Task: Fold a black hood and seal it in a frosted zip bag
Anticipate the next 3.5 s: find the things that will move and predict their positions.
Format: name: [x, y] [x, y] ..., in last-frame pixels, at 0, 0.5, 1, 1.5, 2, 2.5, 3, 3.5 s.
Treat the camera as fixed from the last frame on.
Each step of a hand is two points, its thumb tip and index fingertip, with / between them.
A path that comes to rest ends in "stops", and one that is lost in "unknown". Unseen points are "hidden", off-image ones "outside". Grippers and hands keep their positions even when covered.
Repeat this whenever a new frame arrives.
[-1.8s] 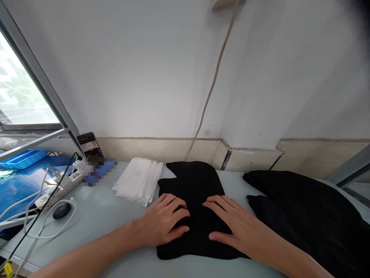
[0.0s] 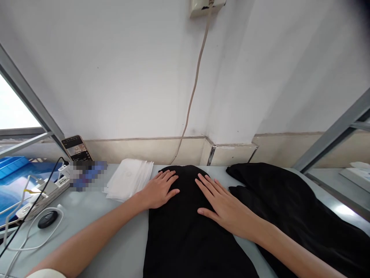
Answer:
left hand: [181, 190]/[180, 177] [180, 192]/[178, 176] [180, 191]/[177, 178] [186, 173]/[186, 166] [186, 173]/[187, 171] [191, 186]/[194, 185] [191, 190]/[193, 189] [189, 188]/[186, 187]
right hand: [197, 210]/[195, 182] [203, 229]/[195, 201] [211, 193]/[219, 201] [229, 227]/[237, 234] [222, 200]/[224, 206] [200, 189]/[203, 191] [194, 190]/[200, 199] [200, 187]/[201, 187]

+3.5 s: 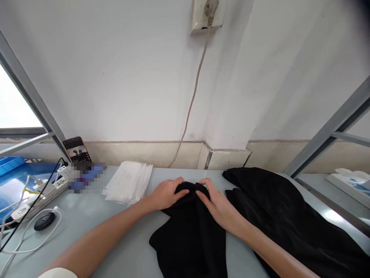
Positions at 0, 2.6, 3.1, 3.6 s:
black hood: [190, 232] [306, 244] [303, 245] [302, 238]
left hand: [188, 190]/[184, 190] [196, 208]/[200, 198] stops
right hand: [198, 190]/[199, 189] [328, 222]/[324, 217] [260, 199]/[272, 212] [291, 263]/[278, 254]

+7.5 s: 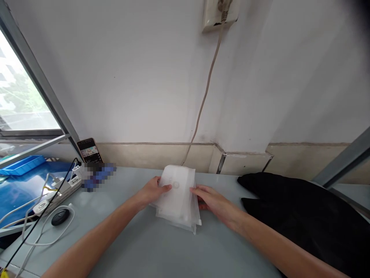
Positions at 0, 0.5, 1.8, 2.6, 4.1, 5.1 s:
stack of frosted zip bags: [178, 197] [183, 201] [188, 176] stops
left hand: [174, 184]/[167, 181] [178, 190]/[170, 182] [174, 186]/[172, 176] [173, 188]/[172, 177] [174, 184]/[169, 175] [175, 181]/[173, 175]
right hand: [188, 187]/[188, 193] [189, 189]/[187, 182] unknown

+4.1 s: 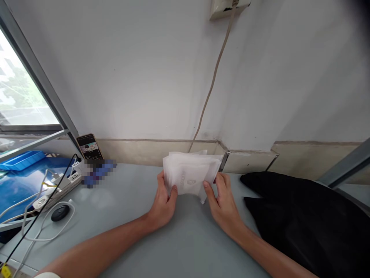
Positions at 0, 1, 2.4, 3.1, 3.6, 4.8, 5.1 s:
stack of frosted zip bags: [190, 175] [190, 174] [189, 172] [191, 185] [195, 179] [191, 177] [191, 176]
left hand: [175, 183]/[170, 173] [176, 179]/[174, 173] [164, 169]/[163, 172] [182, 182]/[184, 175] [180, 190]/[184, 176] [174, 181]/[177, 176] [175, 178]/[179, 176]
right hand: [206, 181]/[204, 173] [203, 180]/[205, 175] [227, 171]/[221, 173] [206, 177]/[205, 187] [211, 180]/[207, 185] [201, 184]/[198, 183] [202, 183]/[198, 183]

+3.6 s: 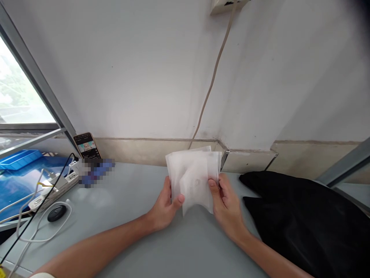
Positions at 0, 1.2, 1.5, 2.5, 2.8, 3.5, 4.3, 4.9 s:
stack of frosted zip bags: [194, 179] [190, 176] [190, 175] [186, 190] [189, 184] [188, 186] [195, 173] [193, 173]
left hand: [178, 191]/[183, 176] [173, 180]/[175, 175] [173, 178]/[177, 176] [166, 163]/[170, 175] [171, 168]/[170, 181] [173, 169]/[167, 180] [175, 178]/[181, 181] [176, 185]/[179, 178]
right hand: [210, 179]/[206, 185] [200, 184]/[197, 182] [201, 183]/[197, 183] [200, 183]/[197, 187] [202, 181]/[201, 186] [202, 182]/[200, 187] [207, 180]/[204, 178] [203, 180]/[199, 175]

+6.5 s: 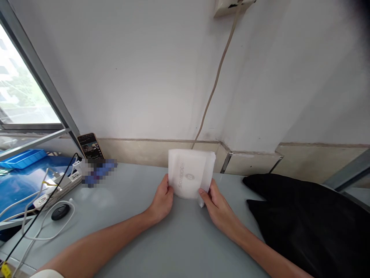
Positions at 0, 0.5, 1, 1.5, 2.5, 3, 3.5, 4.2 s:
stack of frosted zip bags: [190, 175] [190, 178] [189, 182] [186, 191] [191, 177] stops
left hand: [173, 188]/[179, 176] [176, 183]/[179, 185] [178, 177]/[179, 184] [170, 171]/[173, 181] [175, 181]/[174, 181] [176, 189]/[177, 186] [177, 181]/[180, 177] [172, 176]/[176, 174]
right hand: [199, 188]/[198, 186] [201, 186]/[196, 182] [203, 190]/[196, 183] [200, 196]/[193, 189] [202, 186]/[199, 183] unknown

